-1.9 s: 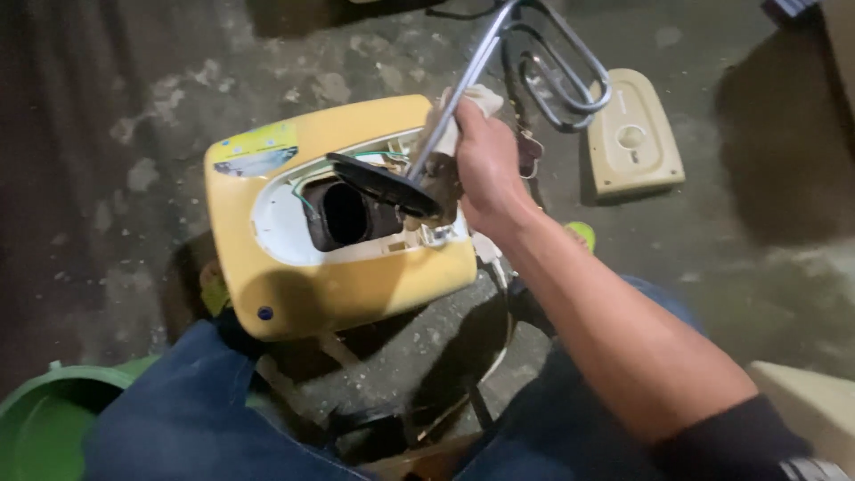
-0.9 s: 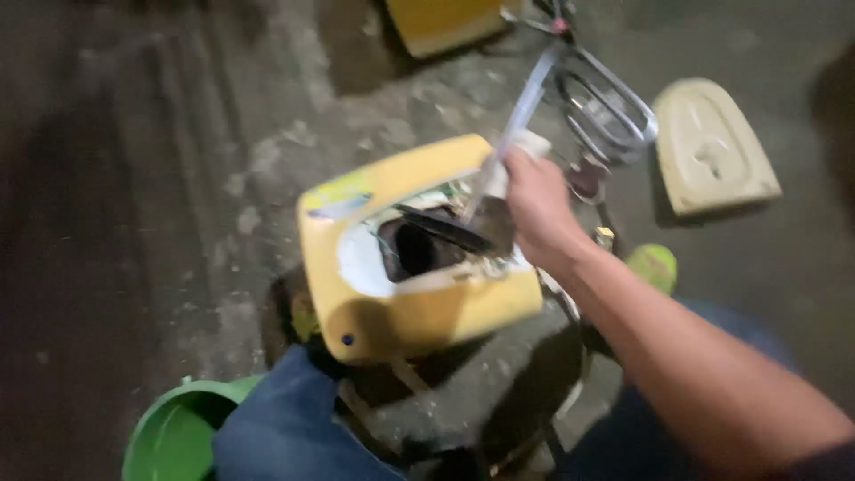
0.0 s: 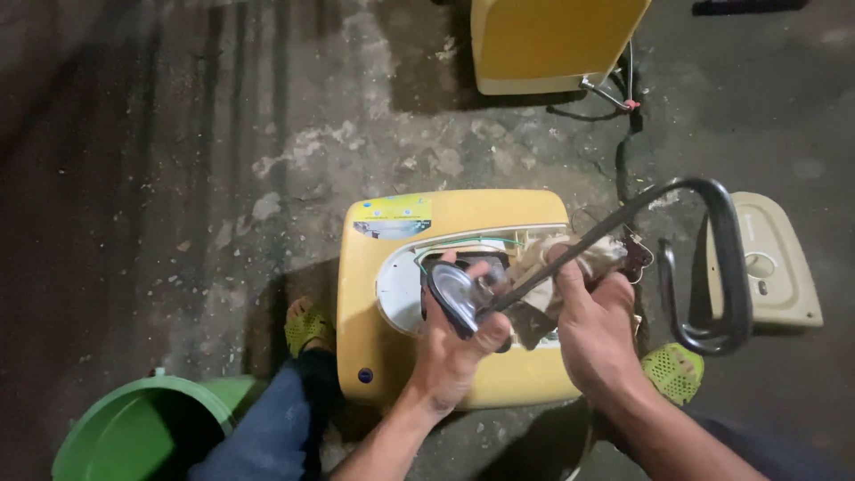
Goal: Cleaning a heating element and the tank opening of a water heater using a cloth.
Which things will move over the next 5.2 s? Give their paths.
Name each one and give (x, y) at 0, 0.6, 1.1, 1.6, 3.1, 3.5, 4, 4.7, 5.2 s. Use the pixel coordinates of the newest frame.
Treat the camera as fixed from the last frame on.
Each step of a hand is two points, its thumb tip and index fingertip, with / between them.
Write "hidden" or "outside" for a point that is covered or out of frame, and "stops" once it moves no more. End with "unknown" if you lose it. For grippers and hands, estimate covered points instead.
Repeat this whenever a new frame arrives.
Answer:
metal heating element with black oval flange: (601, 234) (533, 184) (567, 190) (579, 237) (444, 252) (457, 275) (439, 276) (424, 258) (488, 300)
stained beige cloth: (561, 267) (514, 286) (536, 277) (559, 272) (638, 223) (587, 250) (522, 285) (504, 311) (516, 318)
left hand: (499, 324)/(447, 248) (453, 300)/(506, 313) (461, 301)/(507, 304) (429, 284)/(456, 280) (317, 271)/(310, 194) (343, 284)/(336, 197) (235, 245)/(343, 185) (416, 244)/(435, 240) (496, 304)/(508, 299)
right hand: (561, 257)/(549, 297) (512, 279)/(498, 285) (533, 271)/(519, 272) (566, 266)/(546, 286) (643, 211)/(620, 213) (595, 253)/(572, 261) (521, 314)/(508, 312) (477, 343)/(481, 341) (480, 314)/(491, 331)

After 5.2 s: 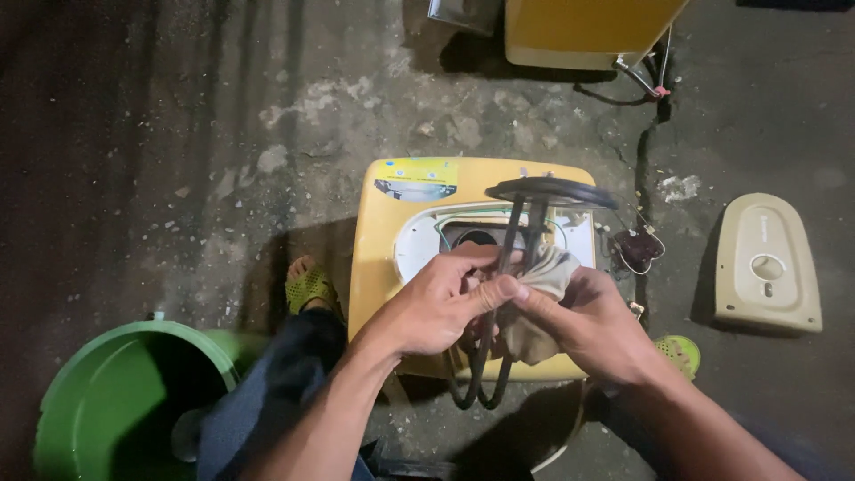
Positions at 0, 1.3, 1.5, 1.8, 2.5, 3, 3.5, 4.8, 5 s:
metal heating element with black oval flange: (510, 274) (540, 263) (521, 247) (527, 267) (441, 234) (426, 207) (469, 251) (426, 236) (412, 280)
stained beige cloth: (537, 294) (584, 250) (528, 288) (580, 255) (483, 274) (561, 245) (492, 299) (576, 239) (548, 248)
left hand: (524, 277)/(529, 275) (514, 291)/(503, 304) (501, 283)/(493, 298) (505, 288)/(497, 303) (414, 232)/(435, 250) (396, 204)/(429, 234) (439, 237)/(446, 270) (430, 213)/(442, 236) (399, 210)/(397, 264)
right hand: (501, 287)/(508, 306) (585, 234)/(564, 238) (522, 268)/(505, 278) (561, 235)/(541, 253) (487, 346)/(470, 282) (539, 259)/(536, 275) (482, 326)/(488, 322) (542, 254)/(541, 266) (522, 278)/(525, 274)

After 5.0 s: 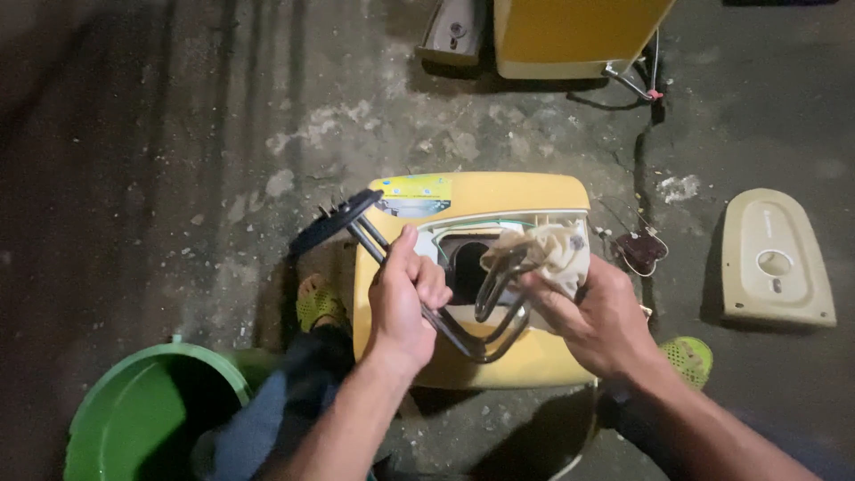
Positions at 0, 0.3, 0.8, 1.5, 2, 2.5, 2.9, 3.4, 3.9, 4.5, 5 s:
metal heating element with black oval flange: (417, 294) (413, 293) (410, 284) (426, 302) (425, 299) (512, 330) (525, 281) (513, 261) (492, 237) (450, 246) (459, 242)
stained beige cloth: (548, 257) (521, 287) (542, 282) (532, 302) (524, 306) (516, 318) (511, 327) (508, 314) (534, 286) (539, 305) (542, 311)
left hand: (402, 228)/(402, 280) (375, 233)/(384, 277) (381, 228)/(391, 270) (405, 231)/(414, 261) (438, 227)/(435, 269) (546, 355)/(558, 318) (516, 296)/(504, 290) (501, 266)/(483, 282) (466, 248)/(466, 259) (415, 218)/(480, 258) (428, 229)/(486, 256)
right hand: (524, 288)/(527, 283) (499, 314)/(508, 322) (508, 302)/(515, 309) (541, 277)/(501, 295) (516, 272)/(507, 300) (535, 390)/(529, 388) (502, 346)/(498, 374) (506, 334)/(502, 352) (558, 276)/(538, 282) (558, 294)/(529, 289) (555, 285)/(522, 293)

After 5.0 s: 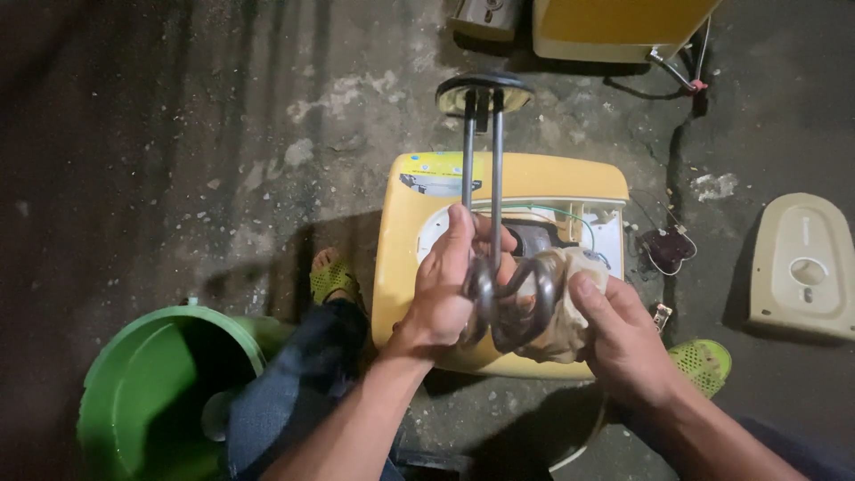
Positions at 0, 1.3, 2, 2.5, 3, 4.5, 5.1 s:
metal heating element with black oval flange: (482, 227) (481, 240) (488, 225) (501, 213) (539, 213) (451, 188) (441, 189)
stained beige cloth: (561, 305) (542, 316) (534, 305) (546, 282) (635, 239) (591, 250) (695, 222)
left hand: (451, 212)/(509, 244) (490, 231)/(494, 245) (492, 233)/(504, 223) (500, 263)/(500, 196) (530, 272)/(508, 203) (476, 218)/(450, 203) (460, 212)/(441, 197)
right hand: (578, 279)/(541, 284) (652, 239)/(526, 247) (608, 294)/(546, 284) (597, 293)/(547, 281) (589, 294)/(595, 252) (615, 252)/(598, 231) (724, 189)/(712, 190)

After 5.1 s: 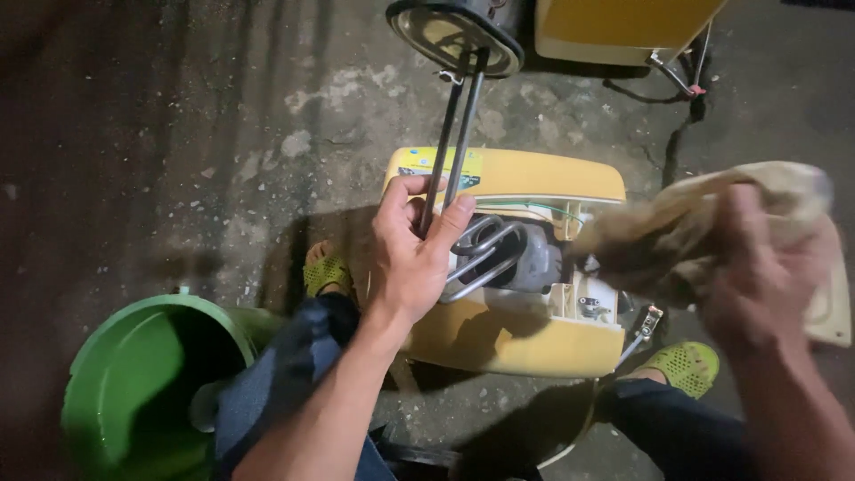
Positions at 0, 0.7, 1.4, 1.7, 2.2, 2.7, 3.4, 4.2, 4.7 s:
metal heating element with black oval flange: (449, 180) (484, 189) (476, 199) (495, 204) (478, 215) (468, 231) (432, 219) (551, 233) (576, 267)
stained beige cloth: (701, 227) (502, 291) (579, 251) (606, 243) (555, 340) (654, 287) (570, 292) (574, 310) (547, 343)
left hand: (467, 205)/(448, 189) (507, 226)/(487, 208) (502, 210)/(498, 205) (513, 228)/(515, 212) (496, 223)/(518, 215) (478, 215)/(498, 237) (447, 204)/(459, 226) (538, 259)/(517, 241) (571, 302)/(544, 269)
right hand: (733, 196)/(719, 196) (506, 317)/(490, 284) (568, 264)/(571, 243) (599, 240)/(597, 224) (610, 248)/(582, 256) (719, 212)/(665, 204) (574, 323)/(562, 230) (557, 338)/(562, 304) (543, 345)/(526, 291)

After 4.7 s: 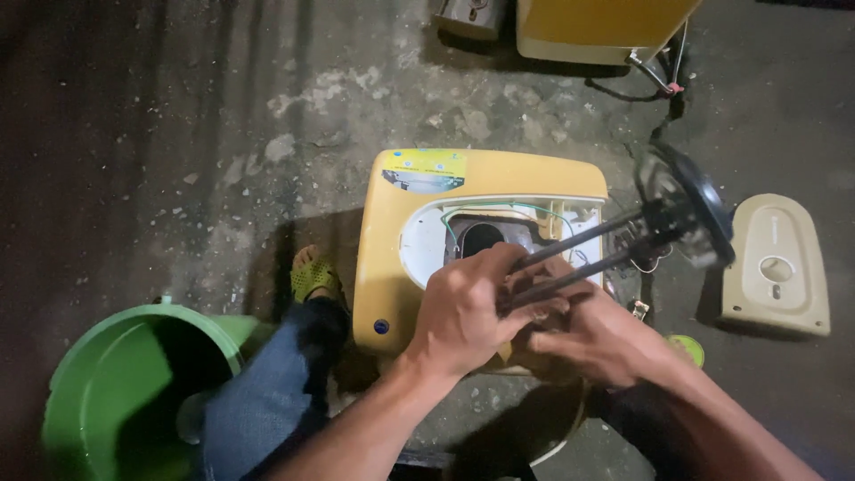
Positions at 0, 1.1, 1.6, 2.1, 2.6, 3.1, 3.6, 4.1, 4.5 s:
metal heating element with black oval flange: (561, 265) (470, 173) (441, 227) (427, 240) (422, 242) (427, 237) (427, 231) (494, 204) (515, 232)
stained beige cloth: (537, 341) (616, 259) (602, 256) (558, 249) (532, 280) (536, 286) (516, 297) (525, 352) (553, 365)
left hand: (557, 299)/(530, 268) (487, 213)/(465, 210) (446, 206)/(471, 236) (431, 217)/(450, 247) (418, 216)/(438, 245) (433, 213)/(446, 247) (430, 206)/(445, 235) (520, 247)/(505, 246) (545, 271)/(529, 271)
right hand: (533, 344)/(514, 290) (630, 245)/(612, 209) (595, 270)/(594, 225) (541, 290)/(548, 258) (516, 329)/(512, 289) (524, 324)/(524, 275) (506, 344)/(508, 311) (522, 325)/(511, 327) (532, 332)/(534, 339)

